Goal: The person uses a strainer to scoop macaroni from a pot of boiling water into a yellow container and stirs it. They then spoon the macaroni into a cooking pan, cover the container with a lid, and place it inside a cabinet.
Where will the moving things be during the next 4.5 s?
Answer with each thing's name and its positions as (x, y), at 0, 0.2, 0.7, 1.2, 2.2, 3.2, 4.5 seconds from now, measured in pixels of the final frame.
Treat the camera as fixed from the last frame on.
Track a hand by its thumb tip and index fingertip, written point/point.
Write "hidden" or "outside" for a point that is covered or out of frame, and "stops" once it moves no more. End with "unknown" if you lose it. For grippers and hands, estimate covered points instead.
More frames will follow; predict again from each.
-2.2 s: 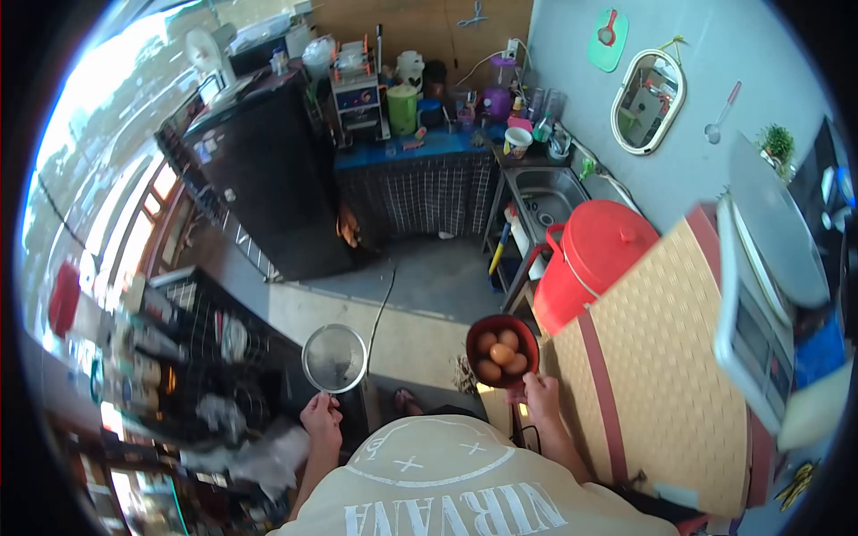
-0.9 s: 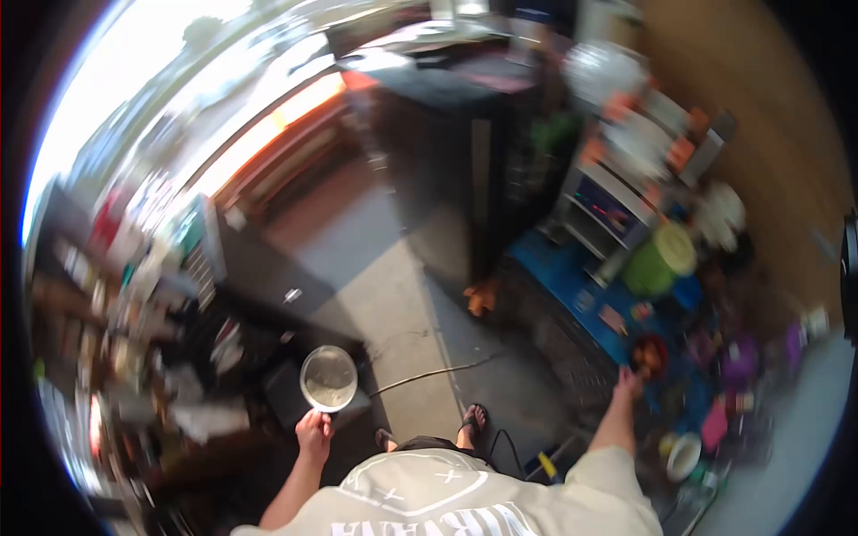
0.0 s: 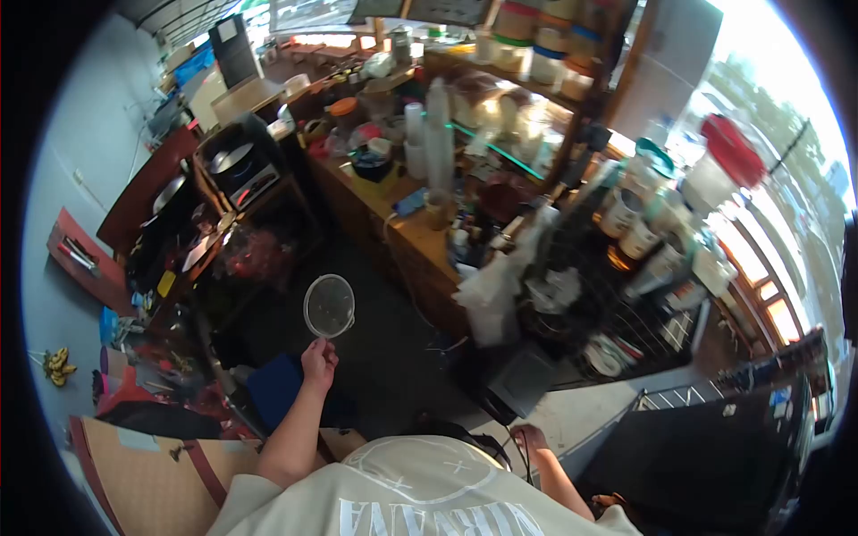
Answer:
round metal mesh strainer: (328, 307) (302, 293) (261, 245) (260, 191) (293, 169) (286, 177) (234, 143)
black bowl filled with small dishes: (371, 159) (371, 159) (371, 159) (374, 156) (496, 187) (467, 167) hidden
yellow plastic container with black ladle: (371, 178) (371, 178) (371, 178) (371, 178) (371, 178) (371, 178) (354, 144)
left hand: (322, 337)/(325, 340) (297, 321)/(301, 322) (254, 267)/(256, 268) (246, 205)/(247, 207) (275, 179)/(274, 183) (270, 191)/(272, 194) (223, 147)/(223, 151)
right hand: (515, 429)/(512, 433) (440, 362)/(441, 367) (381, 165)/(381, 175) (380, 163)/(377, 171) (491, 196)/(488, 205) (375, 178)/(384, 188) (350, 151)/(357, 154)

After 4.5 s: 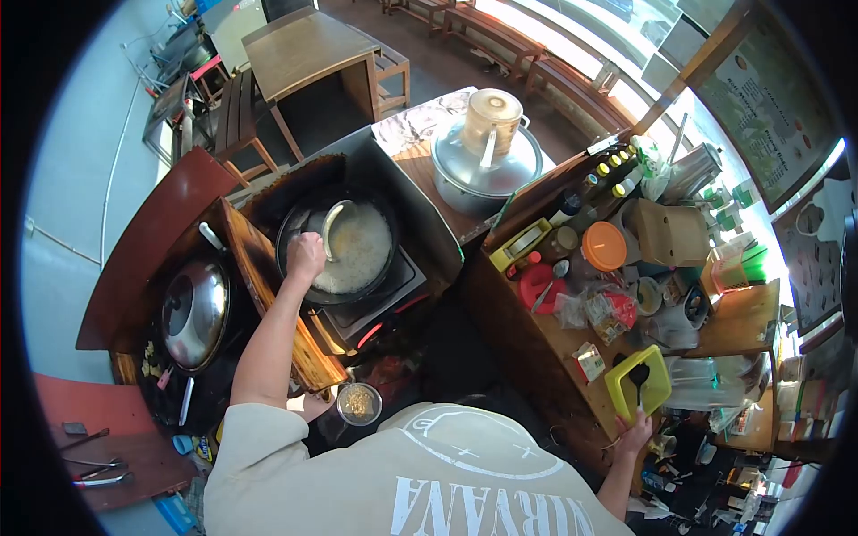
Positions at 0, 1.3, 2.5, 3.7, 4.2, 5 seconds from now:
round metal mesh strainer: (346, 230) (304, 234) (327, 211) (272, 257) (274, 247) (297, 251)
yellow plastic container with black ladle: (638, 383) (554, 287) (617, 247) (615, 237) stops
left hand: (319, 239)/(316, 245) (288, 250)/(287, 256) (293, 240)/(294, 230) (258, 290)/(258, 294) (257, 288)/(258, 286) (277, 262)/(275, 270)
right hand: (640, 409)/(640, 406) (583, 304)/(579, 294) (631, 270)/(628, 272) (389, 329)/(399, 327) (412, 342)/(421, 350) (564, 319)/(560, 323)

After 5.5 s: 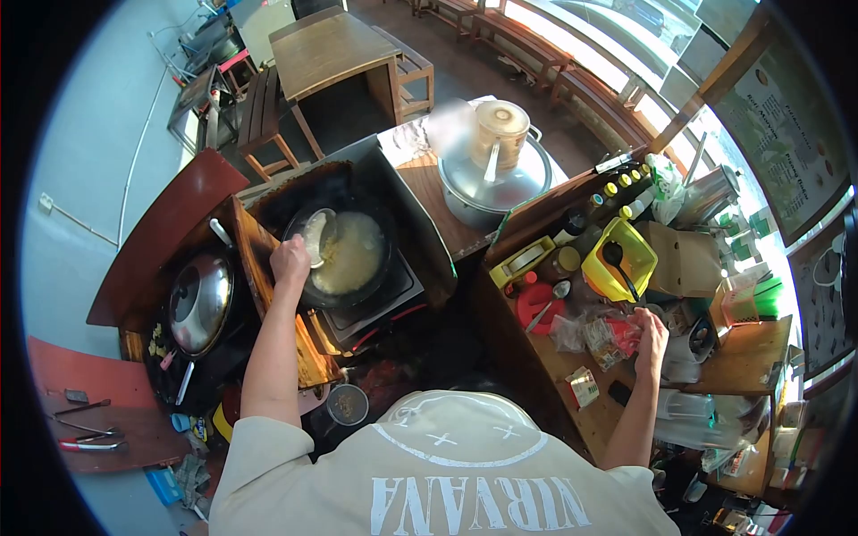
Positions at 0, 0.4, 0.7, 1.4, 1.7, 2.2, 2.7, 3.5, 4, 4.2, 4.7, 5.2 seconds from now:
round metal mesh strainer: (319, 236) (321, 232) (313, 245) (350, 239) (323, 226) (331, 230) (317, 228) (303, 226) (310, 227) (310, 223) (308, 232) (313, 242)
yellow plastic container with black ladle: (619, 261) (619, 261) (619, 261) (619, 261) (621, 259) (629, 262) (497, 267) (437, 254) (418, 262) (412, 265) (410, 266) (397, 255)
left hand: (300, 243)/(299, 247) (300, 242)/(298, 246) (295, 254)/(294, 259) (322, 256)/(326, 258) (296, 254)/(300, 258) (308, 257)/(311, 263) (293, 256)/(298, 262) (277, 258)/(282, 263) (279, 254)/(284, 260) (284, 254)/(289, 260) (285, 261)/(293, 267) (291, 271)/(298, 275)
right hand: (648, 310)/(638, 311) (659, 286)/(648, 294) (653, 273)/(646, 288) (643, 276)/(639, 282) (645, 279)/(641, 278) (658, 288)/(657, 276) (536, 284)/(532, 274) (471, 277)/(470, 269) (447, 274)/(447, 274) (441, 273)/(441, 274) (437, 273)/(437, 273) (419, 261)/(420, 262)

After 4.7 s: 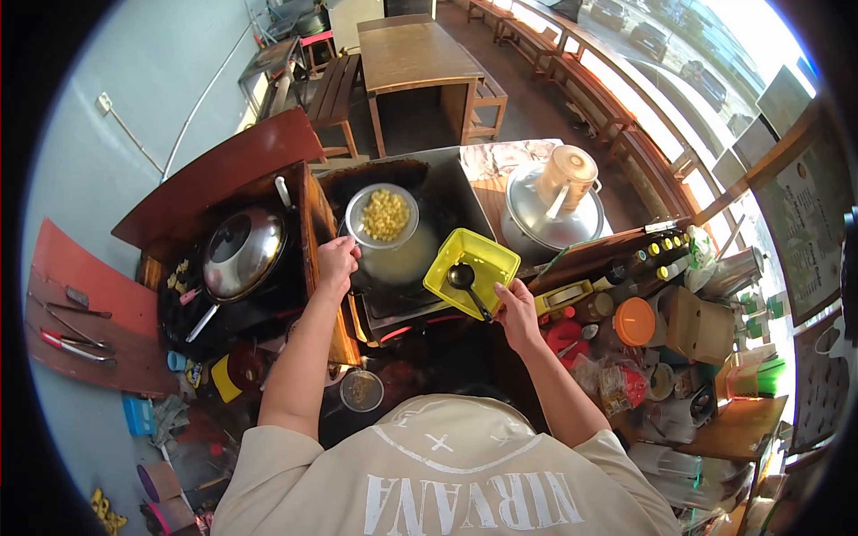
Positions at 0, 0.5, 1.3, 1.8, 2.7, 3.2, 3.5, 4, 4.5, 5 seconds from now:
round metal mesh strainer: (382, 216) (384, 227) (384, 231) (432, 215) (395, 234) (417, 231) (403, 219) (396, 214) (402, 219) (407, 227)
yellow plastic container with black ladle: (471, 273) (458, 261) (456, 251) (439, 231) (462, 261) (463, 293) (464, 296) (465, 294) (471, 296) (475, 299)
left hand: (352, 236)/(358, 244) (354, 247)/(360, 253) (353, 248)/(359, 256) (401, 243)/(404, 230) (371, 244)/(370, 247) (388, 242)/(390, 246) (370, 235)/(372, 239) (369, 237)/(372, 241) (371, 243)/(374, 248) (373, 247)/(375, 252)
right hand: (499, 284)/(497, 285) (482, 270)/(482, 272) (474, 260)/(482, 266) (449, 241)/(461, 247) (480, 273)/(491, 281) (489, 306)/(494, 306) (490, 307)/(494, 308) (490, 307)/(495, 307) (493, 313)/(499, 312) (498, 312)/(502, 315)

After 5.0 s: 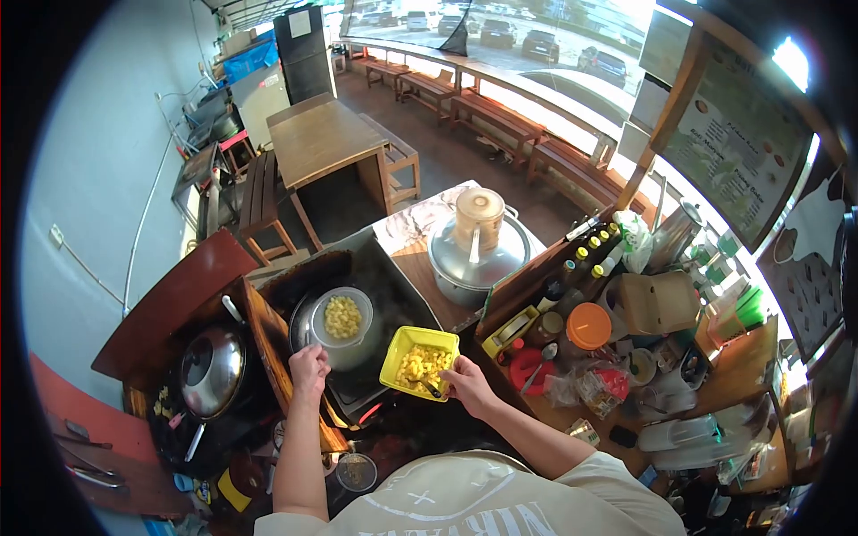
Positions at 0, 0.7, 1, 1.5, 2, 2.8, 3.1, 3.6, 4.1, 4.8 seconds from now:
round metal mesh strainer: (342, 316) (329, 310) (312, 298) (320, 320) (319, 331) (334, 303) (302, 309) (348, 324) (345, 317) (355, 332)
yellow plastic container with black ladle: (420, 363) (408, 360) (406, 359) (400, 348) (392, 338) (370, 323) (377, 324) (410, 362) (417, 366) (440, 370)
left hand: (318, 343)/(321, 347) (308, 340)/(313, 345) (294, 334)/(301, 340) (301, 348)/(307, 351) (299, 352)/(305, 355) (311, 335)/(312, 329) (282, 332)/(288, 336) (329, 340)/(331, 343) (320, 333)/(325, 334) (331, 346)/(336, 349)
right hand: (442, 370)/(447, 370) (429, 364)/(439, 367) (427, 364)/(432, 363) (420, 351)/(427, 352) (408, 341)/(418, 342) (380, 325)/(391, 326) (391, 328)/(403, 330) (435, 368)/(444, 366) (446, 374)/(453, 371) (469, 380)/(474, 376)

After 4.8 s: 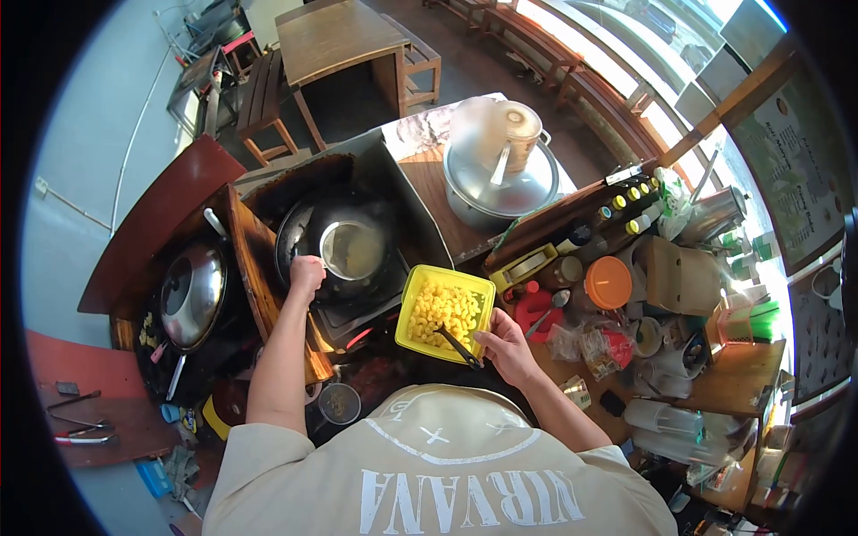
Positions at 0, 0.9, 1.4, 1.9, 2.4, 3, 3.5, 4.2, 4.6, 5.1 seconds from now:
round metal mesh strainer: (350, 249) (314, 222) (311, 234) (310, 240) (295, 237) (295, 250) (294, 235) (297, 229) (302, 244) (333, 220)
yellow plastic container with black ladle: (445, 314) (436, 315) (425, 303) (414, 306) (416, 313) (414, 313) (386, 282) (380, 266) (376, 256) (357, 227)
left hand: (320, 264)/(326, 269) (292, 252)/(297, 256) (288, 264)/(294, 267) (284, 267)/(291, 271) (273, 268)/(279, 270) (278, 277)/(284, 281) (276, 265)/(282, 267) (277, 262)/(285, 267) (278, 262)/(286, 269) (302, 265)/(303, 249)
right hand: (477, 331)/(484, 327) (469, 331)/(477, 326) (459, 327)/(465, 319) (447, 330)/(452, 321) (447, 336)/(451, 325) (444, 336)/(440, 315) (410, 297)/(415, 289) (401, 276)/(407, 272) (395, 264)/(405, 265) (366, 235)/(379, 237)

